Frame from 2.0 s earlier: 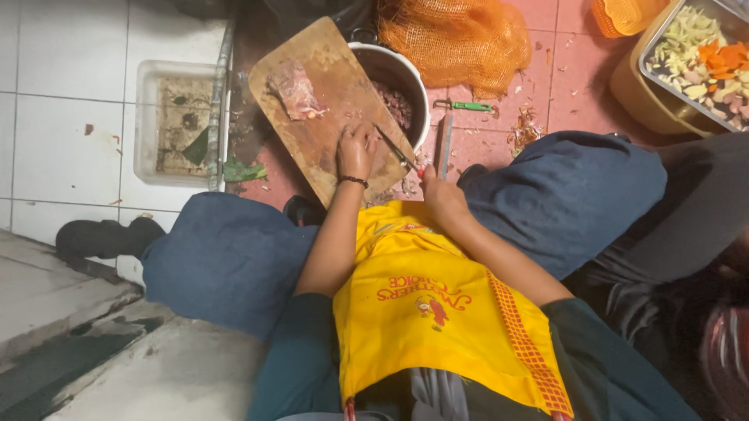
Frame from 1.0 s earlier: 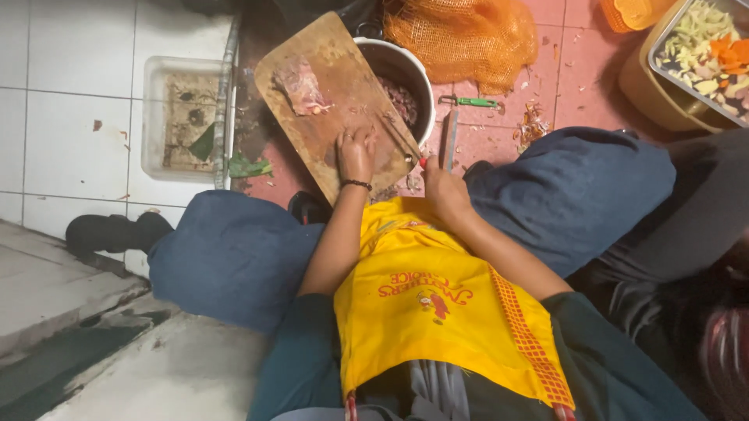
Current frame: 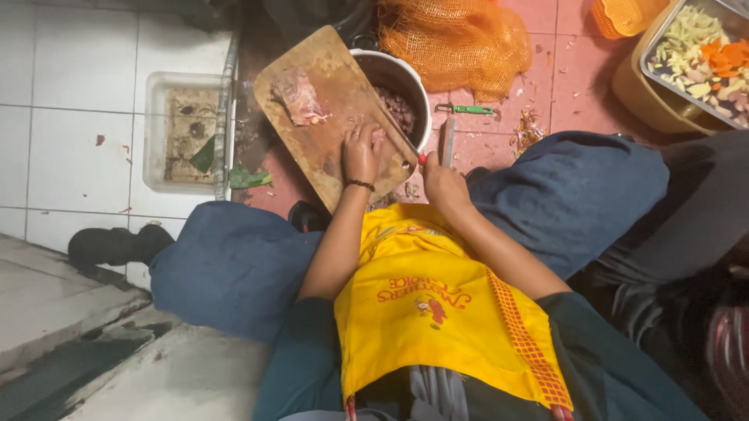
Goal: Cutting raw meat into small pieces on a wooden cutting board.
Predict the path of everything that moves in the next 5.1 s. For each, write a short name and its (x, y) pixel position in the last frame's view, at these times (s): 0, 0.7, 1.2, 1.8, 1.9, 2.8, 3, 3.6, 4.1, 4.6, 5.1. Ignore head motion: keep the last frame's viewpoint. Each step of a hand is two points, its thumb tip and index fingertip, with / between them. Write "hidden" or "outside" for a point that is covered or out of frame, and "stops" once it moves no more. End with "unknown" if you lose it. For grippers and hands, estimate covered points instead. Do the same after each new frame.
red-handled knife: (410, 143) (404, 154) (401, 146) (402, 146) (401, 145) (398, 151) (403, 154) (405, 157) (402, 156) (391, 143) (400, 157)
small strip of raw meat: (376, 136) (370, 131) (369, 137) (363, 146) (363, 146) (372, 140) (377, 140) (376, 130) (376, 128) (372, 130) (368, 135)
left hand: (378, 138)/(376, 129) (375, 133)/(375, 127) (361, 135)/(358, 127) (325, 129)/(312, 116) (364, 141)/(354, 137) (379, 136)/(377, 137) (372, 140)/(369, 137) (379, 137)/(375, 130) (380, 135)/(377, 129) (378, 136)/(375, 130) (376, 145)/(371, 135)
right hand: (426, 165)/(432, 165) (425, 175)/(425, 155) (421, 171)/(425, 167) (422, 170)/(427, 168) (421, 170)/(426, 167) (419, 178)/(424, 170) (425, 177)/(428, 173) (424, 180)/(428, 177) (421, 179)/(425, 175) (414, 169)/(412, 162) (426, 181)/(430, 178)

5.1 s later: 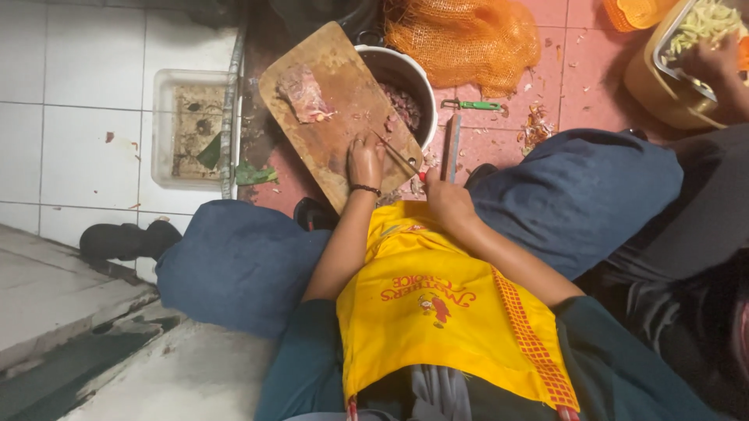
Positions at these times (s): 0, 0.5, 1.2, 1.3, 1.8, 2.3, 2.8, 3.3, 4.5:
red-handled knife: (405, 160) (394, 149) (392, 151) (388, 146) (405, 146) (401, 165) (386, 151) (382, 146) (396, 169)
left hand: (381, 149)/(376, 139) (379, 143)/(378, 141) (379, 139)/(377, 138) (378, 141)/(377, 135) (378, 144)/(373, 143) (372, 145)/(370, 143) (368, 143)/(366, 140) (368, 139)/(368, 140) (360, 141)/(358, 138)
right hand: (431, 185)/(435, 182) (415, 172)/(417, 168) (418, 173)/(417, 166) (413, 166)/(413, 158) (422, 170)/(428, 168) (426, 190)/(429, 187) (411, 177)/(411, 173) (407, 170)/(407, 167) (417, 189)/(424, 188)

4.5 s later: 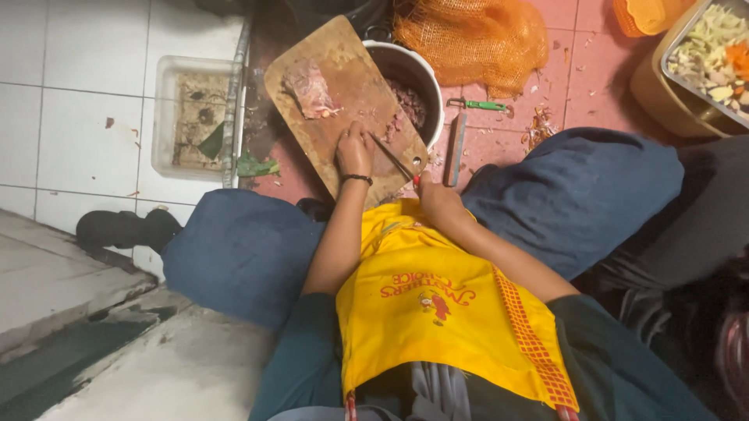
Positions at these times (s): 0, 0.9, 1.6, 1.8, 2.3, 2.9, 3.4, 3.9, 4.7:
red-handled knife: (400, 164) (402, 159) (395, 159) (389, 152) (387, 174) (426, 129) (423, 129) (418, 126) (367, 121)
large pink slab of raw meat: (310, 90) (310, 90) (310, 90) (310, 90) (310, 90) (313, 88) (331, 85) (377, 112) (379, 110)
pile of diced meat: (394, 124) (394, 124) (394, 124) (394, 124) (394, 124) (411, 105) hidden hidden hidden
left hand: (365, 133)/(363, 130) (374, 143)/(373, 142) (373, 140)/(372, 140) (371, 140)/(369, 138) (336, 128)/(336, 126) (292, 84)/(273, 67) (334, 92)/(316, 81) (382, 144)/(355, 114) (374, 134)/(352, 115)
right hand: (420, 184)/(428, 183) (423, 184)/(430, 183) (410, 180)/(417, 176) (407, 179)/(413, 172) (410, 200)/(417, 186) (439, 156)/(452, 152) (433, 159)/(445, 151) (431, 157)/(439, 148) (388, 139)/(389, 131)

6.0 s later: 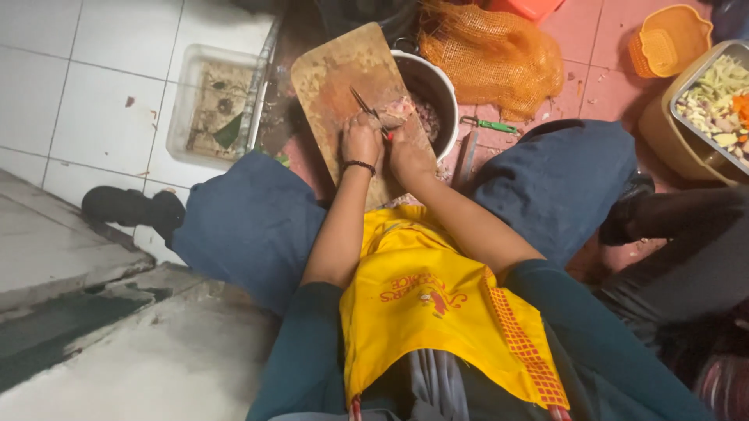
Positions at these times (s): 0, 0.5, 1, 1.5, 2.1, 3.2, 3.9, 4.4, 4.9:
red-handled knife: (374, 118) (374, 120) (392, 152) (435, 135) (433, 138) (402, 152) (400, 148) stops
large pink slab of raw meat: (391, 113) (390, 112) (394, 121) (398, 115) (399, 145) (384, 137) stops
greyish chunk of raw meat: hidden hidden (324, 108) (341, 98) stops
left hand: (377, 131)/(365, 116) (375, 132)/(361, 113) (330, 104)/(320, 97) (400, 140)/(401, 119) (388, 131)/(386, 128) (370, 134)/(364, 123) stops
right hand: (398, 145)/(403, 129) (396, 148)/(398, 143) (417, 179)/(418, 172) (437, 166)/(450, 165) (438, 169)/(451, 168) (419, 186)/(426, 177) (419, 180)/(425, 173) (415, 173)/(417, 169) (418, 175)/(417, 173)

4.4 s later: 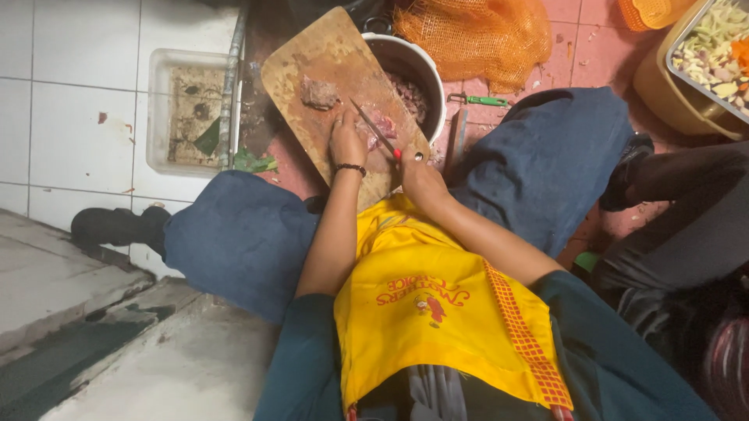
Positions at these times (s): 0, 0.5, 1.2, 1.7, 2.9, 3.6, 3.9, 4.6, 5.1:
red-handled knife: (382, 136) (383, 141) (384, 143) (390, 155) (379, 148) (376, 156) (414, 136) (409, 132) (390, 147)
large pink slab of raw meat: (376, 129) (375, 126) (377, 125) (380, 130) (374, 124) (369, 127) (372, 124) (366, 113) (367, 113)
small pinkish chunk of raw meat: hidden hidden hidden hidden (355, 129) (325, 77) (336, 76) stops
left hand: (360, 132)/(356, 117) (358, 127)/(352, 116) (353, 126)/(355, 117) (361, 131)/(353, 114) (368, 134)/(358, 126) (333, 83)/(320, 71) (358, 108)/(356, 95) (361, 129)/(346, 129) (361, 130)/(356, 124)
right hand: (404, 167)/(407, 161) (407, 168)/(407, 165) (403, 170)/(409, 166) (403, 194)/(416, 169) (400, 175)/(402, 166) (403, 187)/(405, 170) (421, 169)/(432, 165) (424, 166)/(431, 161) (415, 176)/(415, 154)

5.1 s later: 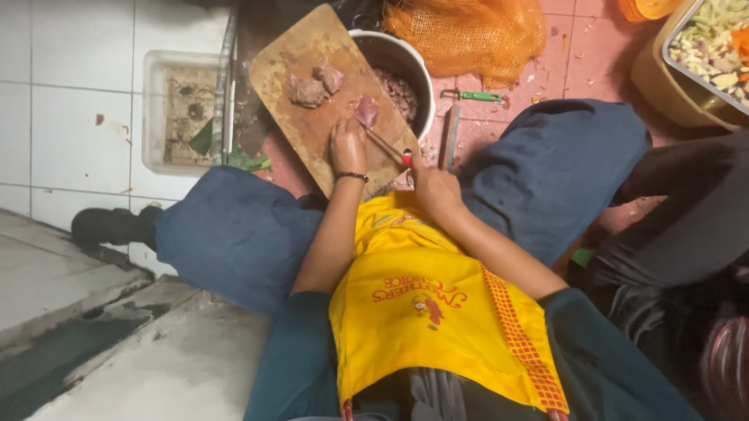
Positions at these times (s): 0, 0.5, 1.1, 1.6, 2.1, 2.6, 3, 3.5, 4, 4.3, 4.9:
red-handled knife: (390, 146) (381, 139) (389, 147) (375, 134) (377, 136) (380, 145) (382, 136) (385, 123) (393, 156) stops
left hand: (361, 130)/(355, 124) (361, 126)/(356, 120) (357, 122)/(349, 112) (374, 140)/(360, 139) (356, 138)/(357, 135) (370, 140)/(363, 135) (369, 148)/(361, 144) (361, 140)/(356, 136) (367, 137)/(364, 135) stops
right hand: (415, 175)/(414, 153) (407, 162)/(407, 155) (414, 174)/(415, 158) (403, 162)/(404, 158) (404, 163)/(405, 157) (407, 173)/(407, 163) (409, 155)/(409, 148) (414, 148)/(418, 144) (417, 183)/(422, 181) (411, 184)/(418, 182) (403, 186)/(411, 181)

